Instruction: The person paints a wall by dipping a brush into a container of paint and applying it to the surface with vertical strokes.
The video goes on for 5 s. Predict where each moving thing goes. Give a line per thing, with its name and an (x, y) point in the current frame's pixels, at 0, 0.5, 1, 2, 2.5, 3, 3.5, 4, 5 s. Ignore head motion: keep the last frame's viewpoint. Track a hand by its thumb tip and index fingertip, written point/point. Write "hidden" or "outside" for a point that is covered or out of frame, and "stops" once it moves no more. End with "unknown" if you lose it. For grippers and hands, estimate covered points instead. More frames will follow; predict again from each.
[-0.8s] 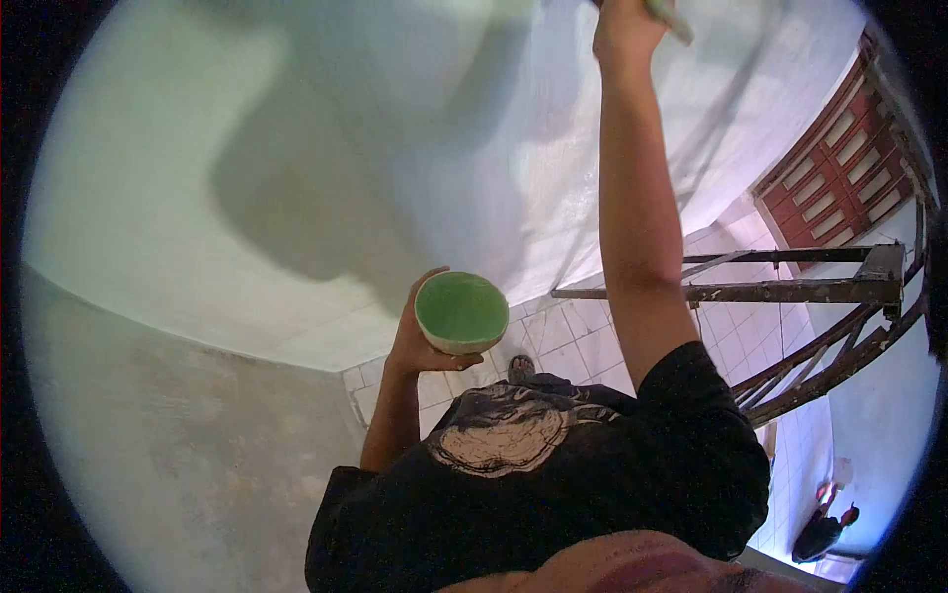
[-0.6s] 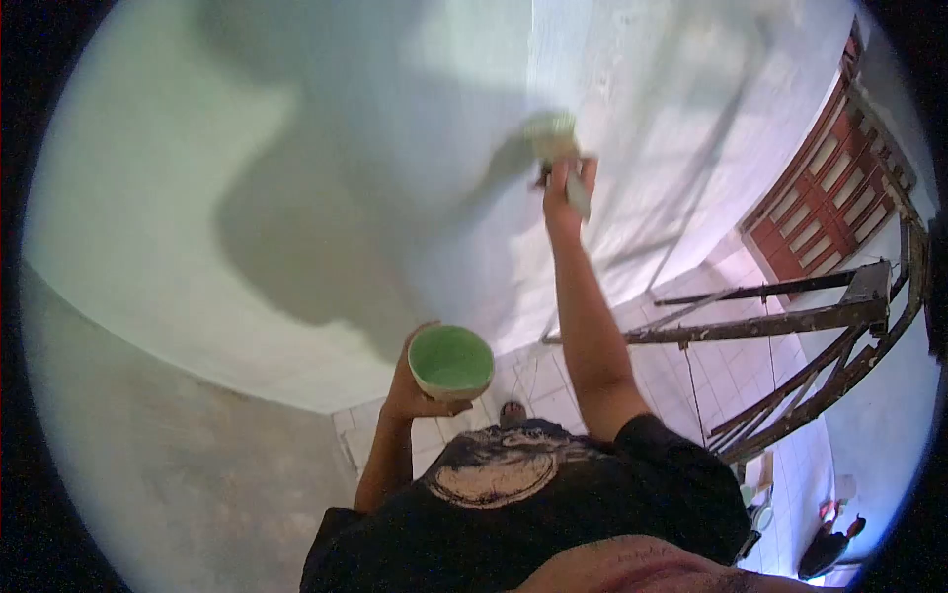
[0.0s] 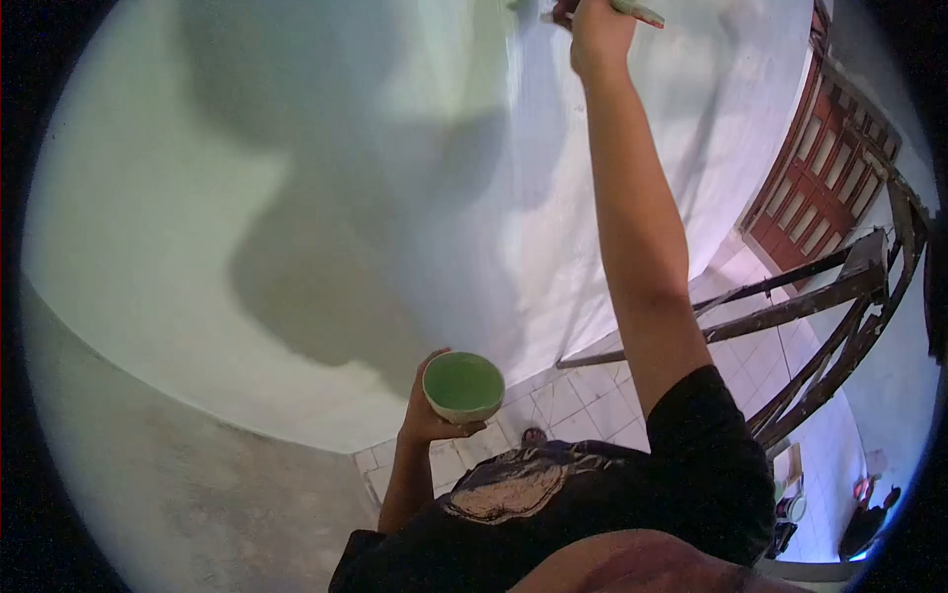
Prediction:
paintbrush with green bristles: (619, 7) (556, 275) (564, 195) (546, 276) (553, 297) (557, 247) (548, 300) (556, 257) (547, 294)
plastic container of green paint: (464, 387) (448, 397) (451, 396) (462, 404) (454, 404) (464, 385) (495, 330) (451, 332) (472, 329)
left hand: (475, 430)/(444, 351) (465, 438)/(428, 359) (472, 438)/(435, 357) (478, 444)/(443, 362) (476, 444)/(454, 365) (479, 417)/(466, 349) (479, 316)/(489, 292) (440, 317)/(458, 295) (460, 320)/(476, 300)
right hand: outside (552, 265)/(556, 270) (564, 194)/(568, 197) (546, 272)/(553, 272) (555, 295)/(559, 291) (563, 257)/(567, 254) (549, 298)/(551, 297) (564, 266)/(567, 264) (553, 305)/(556, 303)

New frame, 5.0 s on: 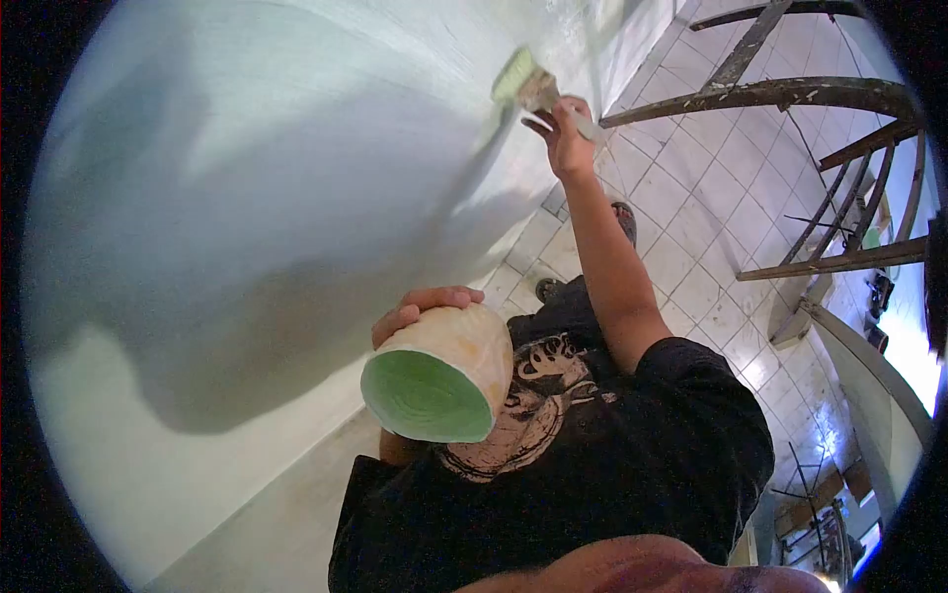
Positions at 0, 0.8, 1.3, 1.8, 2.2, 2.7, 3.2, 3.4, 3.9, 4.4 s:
paintbrush with green bristles: (544, 96) (543, 85) (549, 95) (583, 117) (560, 120) (550, 67) (573, 129) (529, 81) outside hidden
plastic container of green paint: (437, 372) (443, 371) (443, 374) (453, 381) (443, 367) (446, 378) (442, 397) (431, 423) (414, 441) (409, 447)
left hand: (410, 363)/(410, 312) (419, 360)/(410, 305) (410, 359)/(410, 306) (442, 366)/(422, 309) (432, 361)/(412, 303) (438, 374)/(418, 316) (406, 381)/(423, 343) (410, 406)/(400, 370) (410, 442)/(393, 389) (449, 468)/(384, 423)
right hand: (561, 108)/(565, 102) (560, 102)/(564, 97) (555, 99)/(558, 94) (601, 124)/(593, 130) (571, 119)/(568, 120) (564, 63)/(562, 74) (576, 121)/(574, 120) (541, 73)/(544, 77) outside unknown

